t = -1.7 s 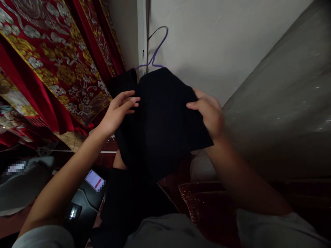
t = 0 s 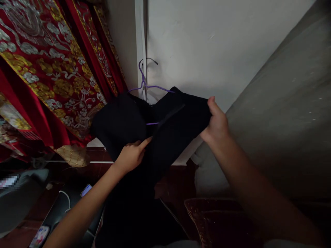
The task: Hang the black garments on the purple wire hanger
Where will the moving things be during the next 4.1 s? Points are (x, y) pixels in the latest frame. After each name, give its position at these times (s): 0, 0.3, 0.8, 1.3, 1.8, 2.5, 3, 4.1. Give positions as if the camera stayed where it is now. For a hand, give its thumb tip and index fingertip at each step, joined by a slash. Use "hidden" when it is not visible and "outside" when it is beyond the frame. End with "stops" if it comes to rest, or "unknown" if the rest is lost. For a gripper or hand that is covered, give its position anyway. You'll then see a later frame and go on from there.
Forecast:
black short-sleeved garment: (147, 138) (147, 140) (144, 141) (145, 142) (144, 141) (139, 136) (143, 143) (142, 141)
left hand: (143, 150)/(151, 139) (147, 160)/(149, 161) (142, 171)/(133, 164) (151, 174)/(152, 170) (152, 175)/(152, 170) (154, 150)/(156, 149) (158, 100)/(155, 109) (104, 126)/(109, 137)
right hand: (210, 94)/(194, 104) (185, 143)/(195, 134) (144, 174)/(142, 166) (151, 170)/(152, 171) (157, 166)/(153, 166) (165, 96)/(160, 97) (162, 106)/(157, 108) (145, 152)/(142, 151)

